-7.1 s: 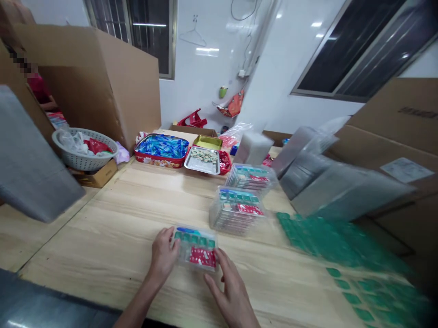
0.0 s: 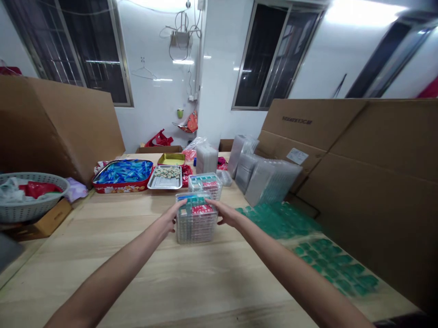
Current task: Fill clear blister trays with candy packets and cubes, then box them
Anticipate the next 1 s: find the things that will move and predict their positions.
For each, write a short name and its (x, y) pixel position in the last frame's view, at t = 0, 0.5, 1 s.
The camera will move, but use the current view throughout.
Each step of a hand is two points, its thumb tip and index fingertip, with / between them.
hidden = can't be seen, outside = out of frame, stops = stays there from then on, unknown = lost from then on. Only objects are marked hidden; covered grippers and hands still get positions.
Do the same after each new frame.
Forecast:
left hand: (187, 200)/(186, 210) (189, 201)/(190, 213) (193, 202)/(187, 192)

